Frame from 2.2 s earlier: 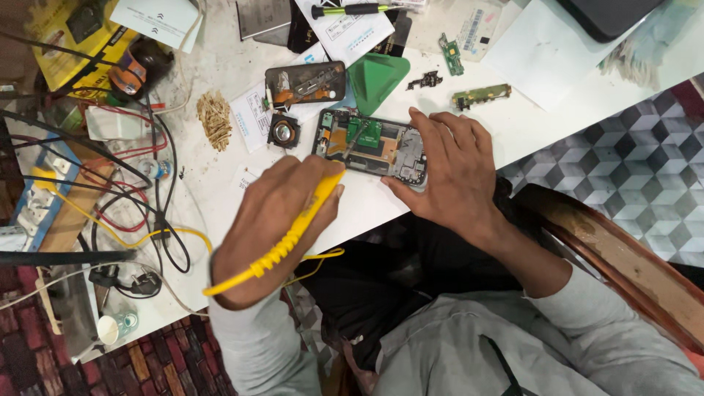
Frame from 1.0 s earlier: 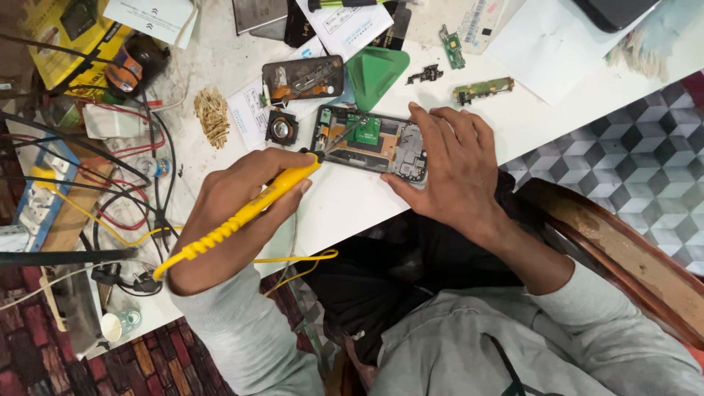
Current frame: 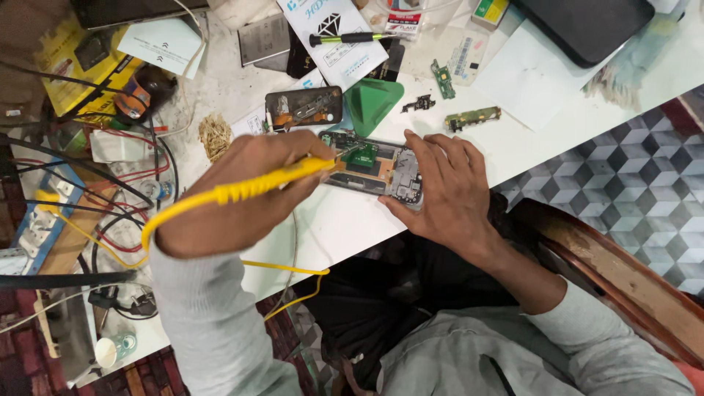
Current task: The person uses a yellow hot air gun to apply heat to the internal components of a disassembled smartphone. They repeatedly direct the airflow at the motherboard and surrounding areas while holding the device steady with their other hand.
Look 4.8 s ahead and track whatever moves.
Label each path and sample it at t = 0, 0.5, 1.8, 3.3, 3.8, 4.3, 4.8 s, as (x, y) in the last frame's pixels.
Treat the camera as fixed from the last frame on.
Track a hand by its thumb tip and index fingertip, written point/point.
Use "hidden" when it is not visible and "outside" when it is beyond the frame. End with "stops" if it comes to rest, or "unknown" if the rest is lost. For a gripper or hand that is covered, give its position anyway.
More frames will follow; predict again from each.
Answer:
yellow soldering iron: (288, 175) (248, 229) (223, 235) (334, 255) (330, 251) (326, 217) (298, 235)
left hand: (325, 174)/(327, 160) (269, 237)/(268, 206) (224, 223)/(217, 213) (343, 245)/(333, 233) (345, 238)/(336, 216) (348, 198)/(335, 169) (319, 230)/(310, 208)

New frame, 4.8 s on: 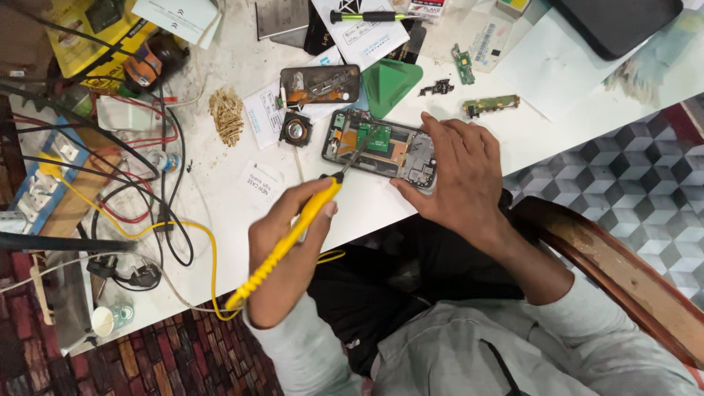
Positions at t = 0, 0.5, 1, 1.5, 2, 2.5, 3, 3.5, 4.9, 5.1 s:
yellow soldering iron: (311, 209) (322, 216) (320, 213) (302, 185) (283, 211) (280, 187) (276, 172) (268, 209) (188, 203) (193, 199)
left hand: (333, 206)/(325, 183) (337, 210)/(329, 189) (339, 208)/(334, 181) (330, 182)/(331, 155) (292, 208)/(285, 188) (287, 176)/(272, 161) (282, 161)/(263, 146) (271, 196)/(255, 178) (193, 183)/(188, 172) (200, 178)/(195, 167)
right hand: (396, 182)/(428, 116) (394, 180)/(426, 116) (393, 179)/(427, 115) (394, 180)/(426, 115) (391, 192)/(427, 127) (481, 235)/(490, 216) outside outside (395, 309)/(373, 293) (392, 312)/(371, 296)

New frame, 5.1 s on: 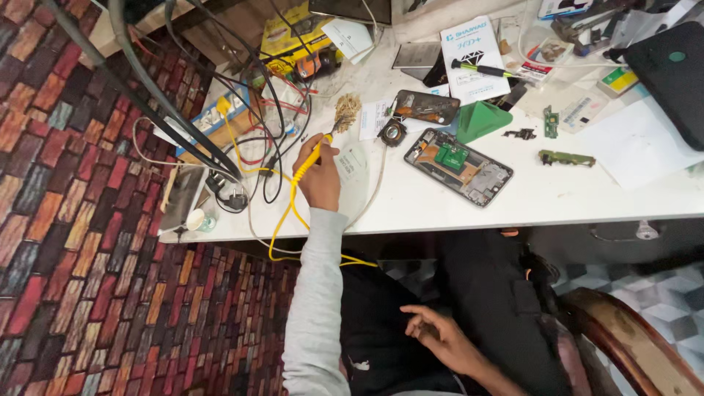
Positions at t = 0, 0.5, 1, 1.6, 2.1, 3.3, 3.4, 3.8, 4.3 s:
yellow soldering iron: (311, 157) (344, 180) (359, 199) (370, 199) (382, 194) (391, 186) (394, 184) (409, 142) (393, 143)
left hand: (324, 144)/(323, 138) (350, 169)/(350, 157) (367, 192)/(368, 180) (381, 189)/(380, 182) (390, 189)/(387, 182) (399, 187)/(398, 173) (401, 185)/(402, 169) (423, 148)/(429, 131) (406, 147)/(409, 134)
right hand: (416, 333)/(402, 310) (425, 327)/(417, 300) (418, 340)/(406, 319) (469, 242)/(468, 225) (384, 280)/(383, 275) (372, 282)/(372, 283) (371, 280)/(372, 281) (372, 282)/(367, 281) (371, 284)/(366, 282)

